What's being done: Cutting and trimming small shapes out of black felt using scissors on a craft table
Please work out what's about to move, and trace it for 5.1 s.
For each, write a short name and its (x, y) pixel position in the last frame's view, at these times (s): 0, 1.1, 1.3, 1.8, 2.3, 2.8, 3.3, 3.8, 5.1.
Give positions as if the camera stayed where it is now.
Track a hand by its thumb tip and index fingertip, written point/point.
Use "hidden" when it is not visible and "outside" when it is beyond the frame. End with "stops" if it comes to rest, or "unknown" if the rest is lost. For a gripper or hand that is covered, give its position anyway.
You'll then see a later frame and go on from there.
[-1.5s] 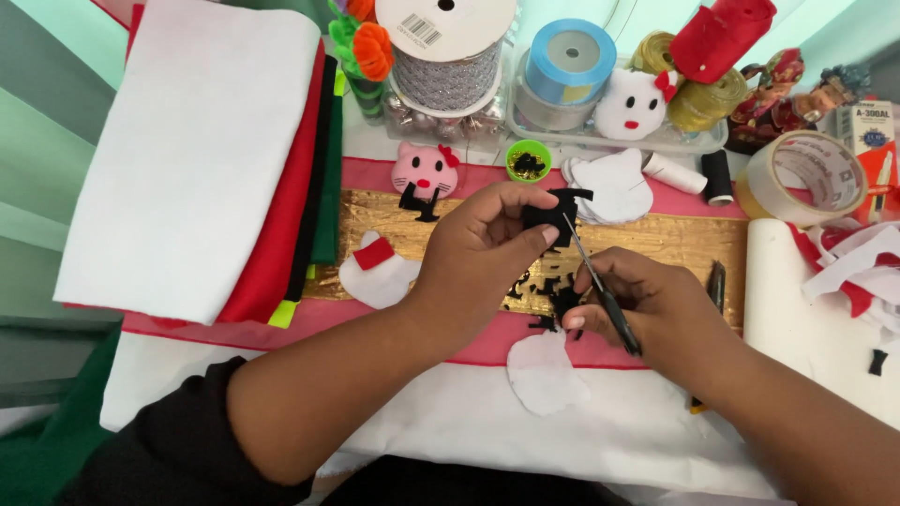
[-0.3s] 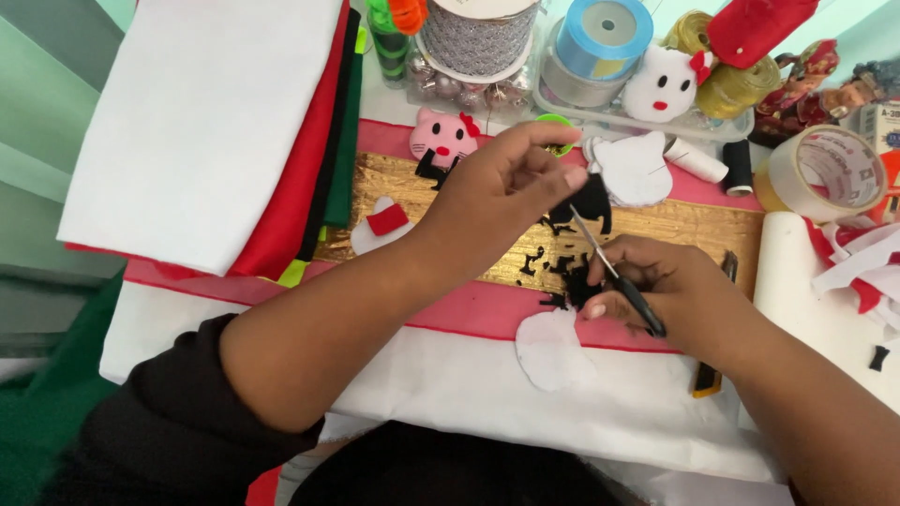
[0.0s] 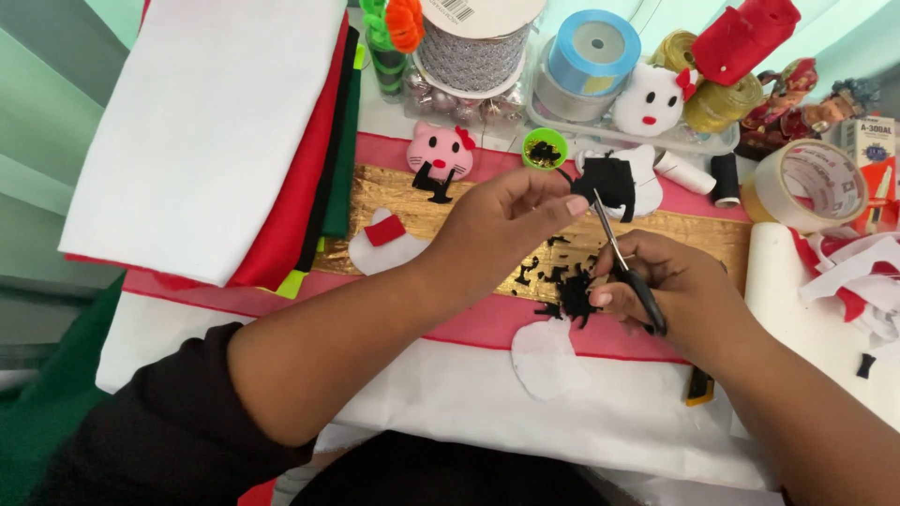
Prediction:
larger black felt piece: (606, 183) (608, 220) (607, 219) (612, 218) (610, 224) (610, 227) (610, 226) (611, 223) hidden
tiny black felt cutout: hidden hidden hidden hidden hidden hidden hidden (582, 224) (588, 299)
left hand: (576, 199)/(567, 203) (585, 234)/(561, 250) (584, 234)/(558, 247) (580, 233)/(567, 247) (575, 223)/(572, 232) (575, 227)/(568, 243) (575, 221)/(572, 233) (574, 216)/(574, 224) (581, 298)/(560, 316)
right hand: (591, 293)/(602, 281) (594, 314)/(597, 288) (593, 313)/(598, 287) (593, 306)/(605, 287) (590, 309)/(603, 290) (589, 309)/(598, 289) (589, 308)/(601, 289) (589, 309)/(602, 286) (599, 299)/(608, 271)

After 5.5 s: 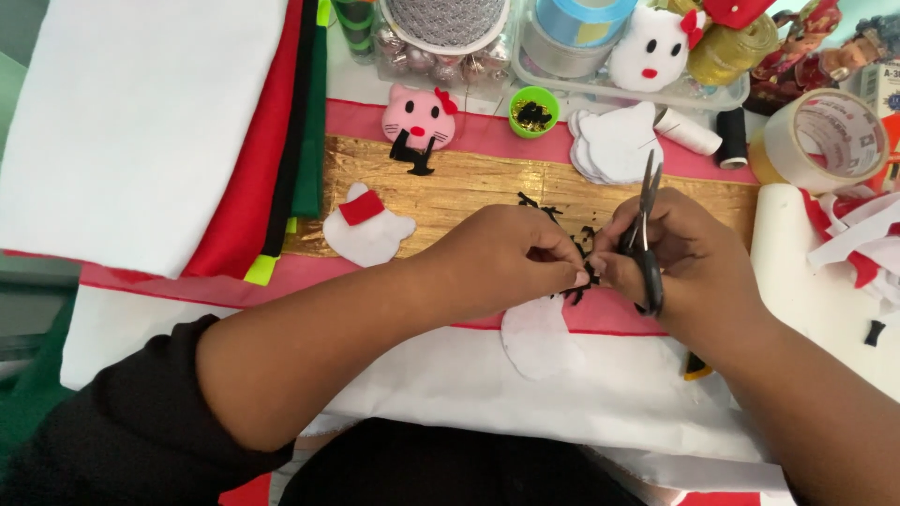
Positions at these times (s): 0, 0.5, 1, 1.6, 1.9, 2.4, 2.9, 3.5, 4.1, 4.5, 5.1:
black-handled scissors: (641, 242) (650, 236) (649, 218) (613, 267) (601, 271) (599, 271) (599, 270) (600, 267) (600, 265) (605, 270) (606, 271)
tiny black felt cutout: (589, 271) (593, 270) (608, 269) (575, 213) (576, 205) (579, 210) (577, 211) (574, 208) (566, 202) (570, 211) (571, 216)
left hand: (578, 276)/(574, 289) (584, 271)/(577, 284) (601, 264)/(618, 259) (566, 220)/(554, 226) (568, 215)/(559, 183) (571, 221)/(565, 176) (571, 222)/(566, 179) (562, 215)/(563, 170) (554, 207)/(558, 160) (553, 215)/(560, 161) (552, 220)/(561, 162)
right hand: (599, 265)/(613, 237) (598, 262)/(618, 235) (621, 252)/(623, 225) (578, 298)/(586, 263) (568, 298)/(578, 275) (564, 297)/(578, 280) (562, 297)/(581, 280) (561, 293)/(580, 277) (561, 292)/(580, 276) (567, 297)/(579, 276) (569, 301)/(580, 279)

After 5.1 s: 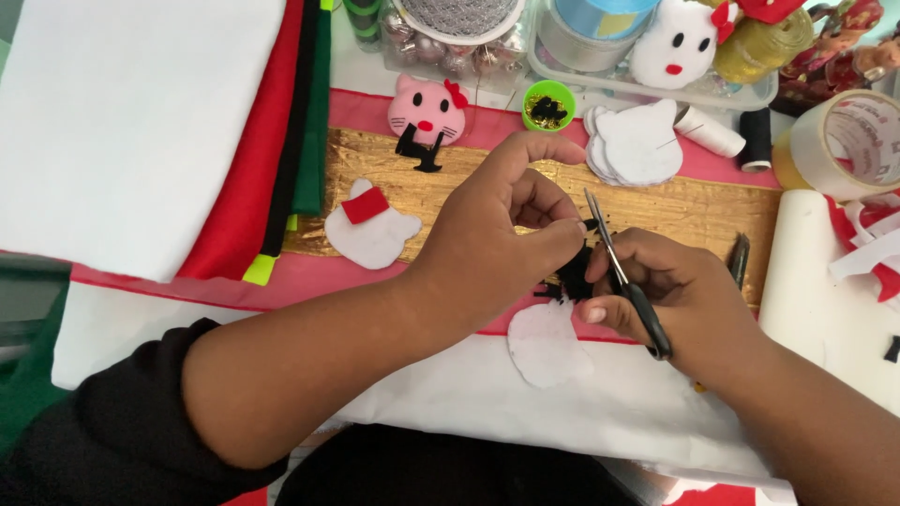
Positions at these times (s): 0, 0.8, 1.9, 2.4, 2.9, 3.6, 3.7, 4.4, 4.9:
black-handled scissors: (622, 280) (620, 272) (659, 262) (645, 265) (629, 284) stops
tiny black felt cutout: (591, 225) (589, 224) (597, 273) (597, 234) (596, 228) (595, 231) (595, 230) (591, 231) (587, 228)
left hand: (571, 229)/(582, 166) (567, 229)/(584, 164) (585, 279)/(607, 202) (578, 239)/(603, 157) (581, 230)/(587, 130) (579, 234)/(590, 137) (578, 233)/(590, 137) (576, 232)/(589, 141) (570, 228)/(585, 141)
right hand: (582, 310)/(594, 286) (579, 303)/(597, 283) (608, 278)/(626, 253) (597, 293)/(615, 263) (590, 320)/(598, 288) (588, 318)/(592, 289) stops

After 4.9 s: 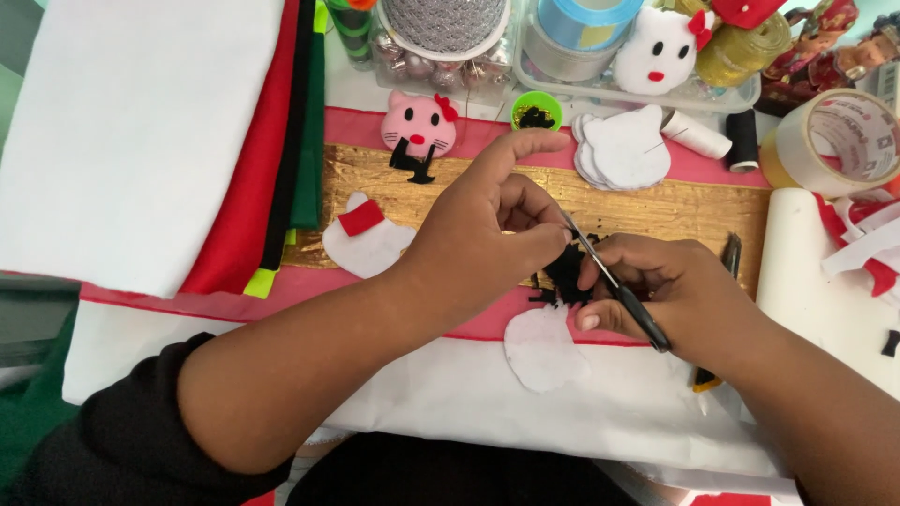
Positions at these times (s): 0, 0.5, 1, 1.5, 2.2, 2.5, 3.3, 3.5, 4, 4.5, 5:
black-handled scissors: (615, 285) (619, 284) (616, 285) (623, 287) (618, 283) (623, 285) (631, 261) (636, 257) (649, 246) (665, 238) (621, 280)
tiny black felt cutout: (574, 233) (572, 233) (571, 236) (572, 237) (569, 238) (569, 236) (578, 232) (580, 231) (588, 264) (592, 262) (593, 224)
left hand: (556, 233)/(569, 150) (556, 232)/(567, 148) (554, 237)/(568, 150) (554, 239)/(567, 148) (552, 238)/(562, 147) (550, 237)/(560, 146) (564, 231)/(565, 150) (567, 228)/(569, 152) (565, 262)/(590, 193) (567, 258)/(591, 193) (582, 228)/(577, 155)
right hand: (577, 320)/(587, 293) (580, 320)/(587, 292) (579, 321)/(585, 294) (587, 323)/(589, 295) (583, 320)/(589, 297) (587, 322)/(592, 297) (593, 295)/(600, 271) (590, 283)/(597, 258) (597, 275)/(610, 244) (607, 268)/(627, 241) (584, 306)/(592, 284)

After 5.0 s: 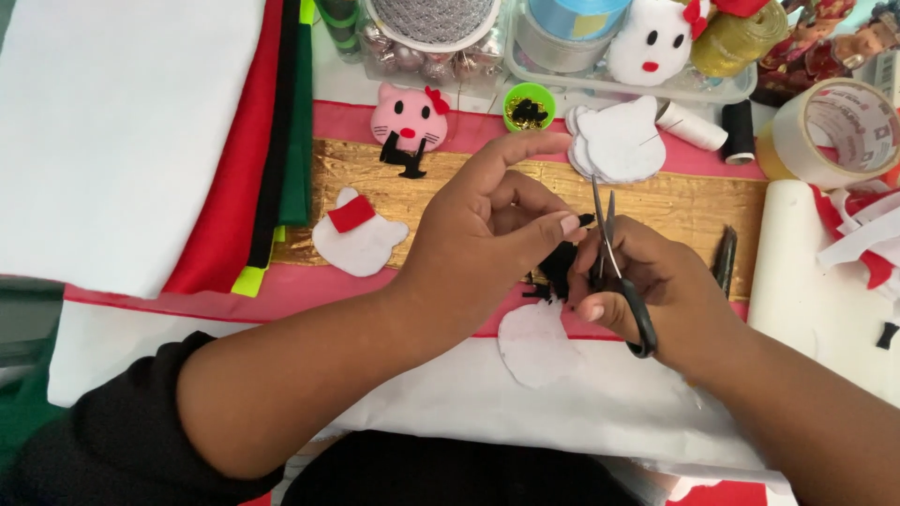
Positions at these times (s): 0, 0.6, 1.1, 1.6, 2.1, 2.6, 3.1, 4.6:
black-handled scissors: (615, 275) (603, 275) (599, 273) (599, 275) (599, 277) (600, 277) (600, 282) (643, 222)
tiny black felt cutout: (585, 219) (584, 218) (582, 218) (579, 218) (575, 222) (569, 222) (570, 226) (599, 271)
left hand: (573, 223)/(568, 148) (568, 223)/(562, 148) (567, 224)/(562, 151) (566, 223)/(562, 151) (558, 221)/(558, 149) (550, 219)/(555, 140) (549, 223)/(561, 144) (579, 274)/(618, 207)
right hand: (577, 302)/(585, 280) (561, 302)/(574, 285) (559, 301)/(574, 284) (558, 305)/(579, 286) (557, 311)/(577, 288) (560, 310)/(577, 288) (561, 316)/(578, 293) (603, 251)/(605, 238)

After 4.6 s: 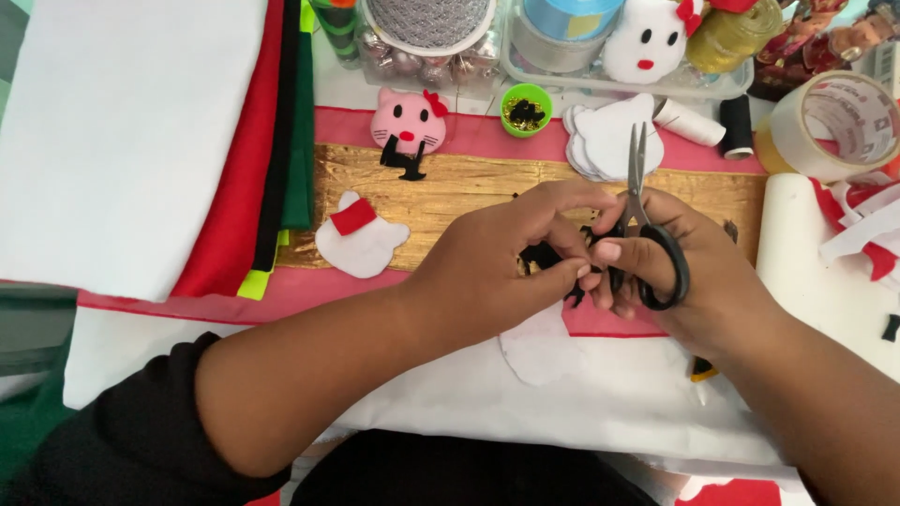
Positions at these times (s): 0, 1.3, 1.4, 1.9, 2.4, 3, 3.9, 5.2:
black-handled scissors: (637, 218) (673, 232) (681, 227) (670, 238) (638, 254) (609, 274) stops
tiny black felt cutout: (593, 267) (595, 253) (594, 251) (594, 262) (585, 234) (578, 221) stops
left hand: (573, 270)/(609, 203) (585, 256)/(585, 259) (583, 257)/(583, 260) (583, 271)/(585, 277) (573, 244)/(570, 252) (568, 230)/(560, 242) (566, 235)/(564, 245) (561, 229)/(560, 231)
right hand: (598, 248)/(600, 235) (602, 263)/(632, 235) (607, 261)/(636, 228) (605, 264)/(630, 235) (585, 281)/(603, 250) (569, 306)/(584, 278) stops

